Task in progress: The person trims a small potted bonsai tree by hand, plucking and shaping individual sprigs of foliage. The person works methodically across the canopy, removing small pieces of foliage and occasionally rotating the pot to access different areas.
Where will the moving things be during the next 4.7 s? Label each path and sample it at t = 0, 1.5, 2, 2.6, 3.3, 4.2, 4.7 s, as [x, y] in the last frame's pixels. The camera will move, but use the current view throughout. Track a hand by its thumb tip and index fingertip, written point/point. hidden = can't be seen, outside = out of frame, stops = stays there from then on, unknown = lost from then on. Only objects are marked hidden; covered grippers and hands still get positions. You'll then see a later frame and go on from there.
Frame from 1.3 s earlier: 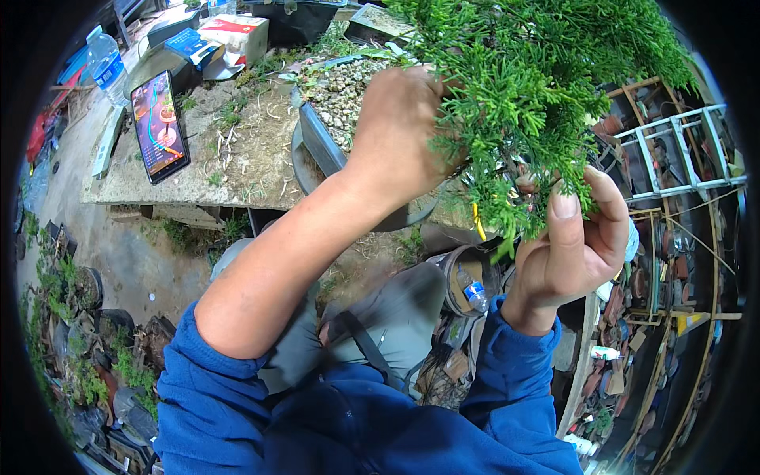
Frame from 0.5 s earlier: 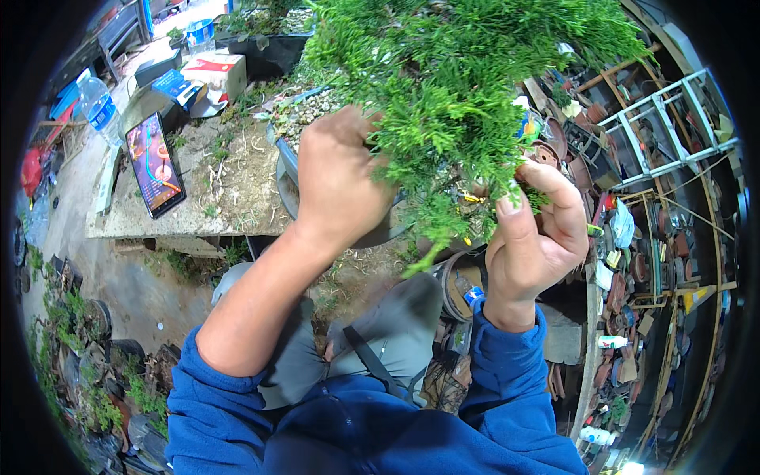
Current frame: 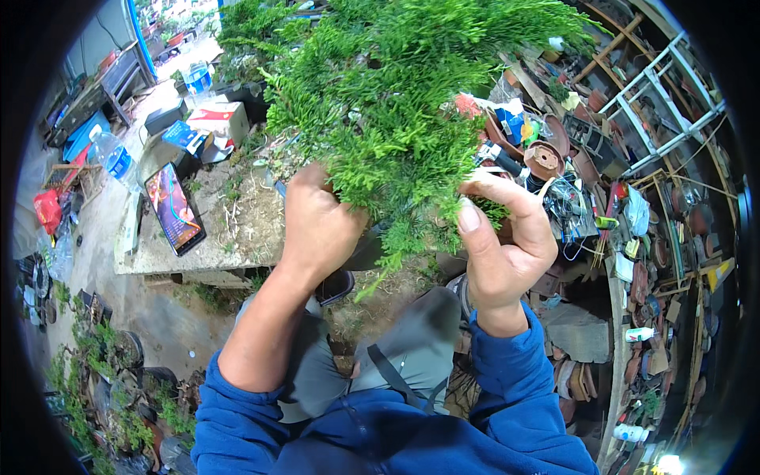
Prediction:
potted juniper bonsai tree: [398, 125] [397, 118] [398, 95] [413, 85] [409, 95] [410, 99] [412, 101]
left hand: [363, 201]/[370, 180] [314, 245]/[303, 215] [367, 208]/[352, 177] [424, 221]/[419, 196] [359, 198]/[367, 183] [375, 209]/[383, 186] [377, 211]/[385, 189]
right hand: [461, 209]/[475, 180] [439, 199]/[425, 195] [384, 336]/[384, 334] [382, 306]/[380, 302] [429, 196]/[412, 195] [423, 177]/[418, 152] [453, 214]/[435, 197]

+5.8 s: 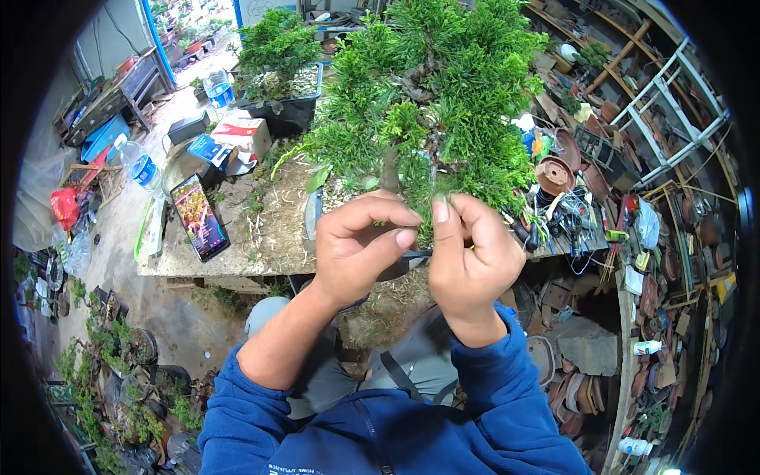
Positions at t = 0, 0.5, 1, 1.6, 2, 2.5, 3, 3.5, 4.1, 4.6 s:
left hand: [410, 238]/[414, 221] [396, 218]/[400, 210] [391, 209]/[395, 209] [404, 226]/[403, 218] [404, 226]/[403, 219] [398, 216]/[401, 215] [399, 219]/[403, 218] [396, 215]/[401, 213] [430, 250]/[444, 238] [407, 200]/[402, 184]
right hand: [437, 204]/[445, 200] [461, 210]/[437, 212] [430, 198]/[425, 226] [435, 198]/[423, 198] [442, 194]/[439, 188] [434, 200]/[430, 192] [438, 198]/[432, 191] [442, 198]/[439, 198] [437, 231]/[424, 204] [453, 223]/[440, 205]

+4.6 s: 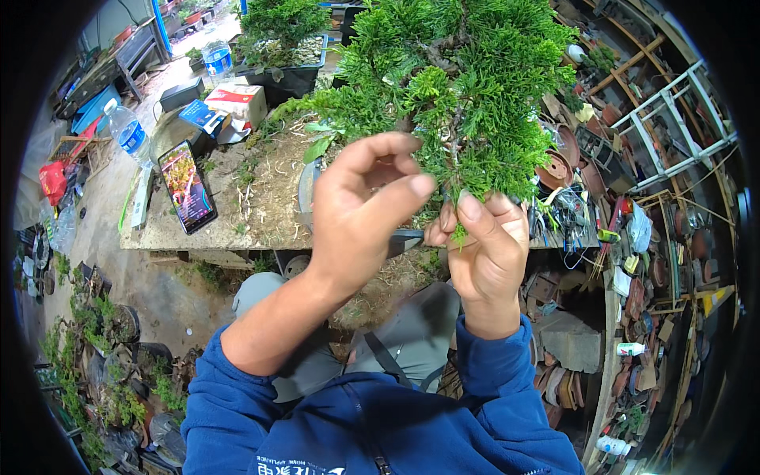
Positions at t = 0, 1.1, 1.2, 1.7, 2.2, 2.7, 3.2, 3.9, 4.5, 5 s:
potted juniper bonsai tree: [439, 104] [440, 105] [439, 104] [440, 103] [441, 103] [439, 105] [439, 100] [435, 99] [424, 102] [429, 99]
left hand: [418, 176]/[412, 158] [445, 181]/[447, 180] [448, 178]/[445, 183] [430, 184]/[430, 188] [450, 175]/[431, 200] [399, 170]/[417, 195] [393, 151]/[396, 146] [368, 149]/[382, 142] [425, 195]/[450, 155] [446, 185]/[437, 195]
right hand: [464, 204]/[450, 184] [457, 219]/[451, 198] [457, 220]/[452, 199] [465, 221]/[460, 195] [456, 224]/[453, 198] [438, 235]/[438, 222] [483, 220]/[507, 201] [477, 191]/[487, 182] [460, 207]/[464, 206] [456, 215]/[460, 216]

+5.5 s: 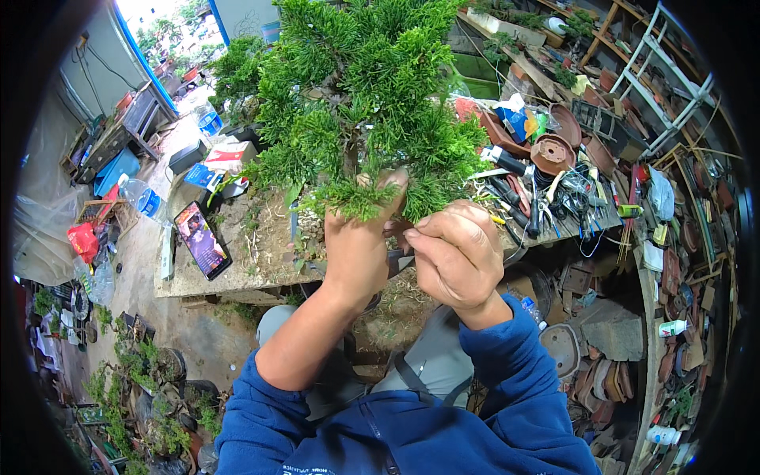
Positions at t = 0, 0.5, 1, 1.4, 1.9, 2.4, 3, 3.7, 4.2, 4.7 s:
left hand: [398, 209]/[400, 179] [397, 214]/[392, 191] [391, 214]/[390, 200] [390, 212]/[386, 195] [403, 222]/[399, 221] [419, 227]/[415, 205] [391, 189]/[394, 191] [402, 180]/[405, 195] [392, 196]/[406, 170] [409, 189]/[416, 190]
right hand: [419, 234]/[415, 234] [431, 240]/[430, 238] [424, 200]/[417, 179] [433, 210]/[430, 195] [423, 203]/[422, 192] [427, 221]/[414, 202] [423, 233]/[408, 222] [425, 231]/[417, 216] [430, 228]/[418, 215] [436, 228]/[423, 216]

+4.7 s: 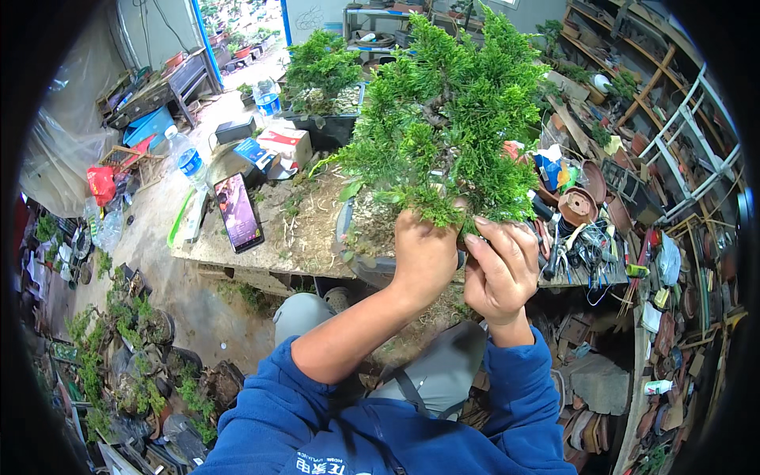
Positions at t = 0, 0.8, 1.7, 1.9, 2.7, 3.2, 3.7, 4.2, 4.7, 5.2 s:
potted juniper bonsai tree: [437, 145] [438, 149] [435, 151] [435, 151] [444, 162] [452, 158] [447, 166] [443, 157] [450, 164] [455, 156]
left hand: [463, 211]/[467, 213] [453, 222]/[462, 217] [418, 248]/[413, 258] [363, 233]/[361, 242] [341, 217]/[347, 214] [363, 206]/[361, 217] [384, 264]/[380, 282] [389, 204]/[405, 210] [364, 218]/[355, 242] [432, 284]/[419, 297]
right hand: [478, 249]/[473, 235] [477, 247]/[473, 236] [531, 238]/[538, 226] [540, 252]/[548, 241] [468, 263]/[470, 248] [483, 250]/[474, 239] [494, 208]/[489, 210] [436, 254]/[437, 230] [453, 280]/[471, 260] [493, 192]/[487, 191]

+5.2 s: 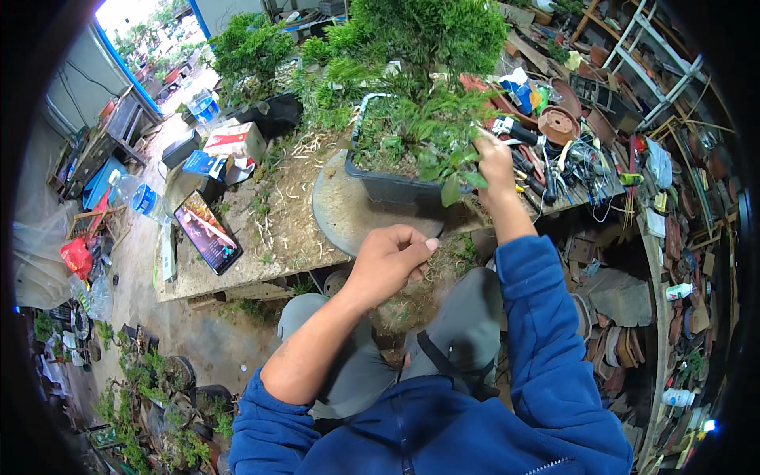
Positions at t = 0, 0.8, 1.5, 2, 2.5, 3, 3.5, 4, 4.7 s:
potted juniper bonsai tree: [418, 101] [409, 99] [417, 109] [411, 113] [415, 102] [412, 104] [411, 117] [417, 120] [410, 115]
left hand: [435, 243]/[425, 261] [438, 260]/[430, 268] [423, 243]/[417, 255] [343, 209]/[343, 227] [320, 205]/[303, 202] [419, 163]/[408, 169] [425, 168]/[412, 157] [420, 176]/[398, 162] [416, 180]/[394, 164]
right hand: [470, 128]/[462, 129] [465, 122]/[458, 127] [478, 152]/[476, 134] [469, 262]/[481, 252] [416, 240]/[427, 222] [422, 243]/[413, 228] [413, 155]/[425, 128] [445, 143]/[431, 131] [432, 145]/[418, 133]

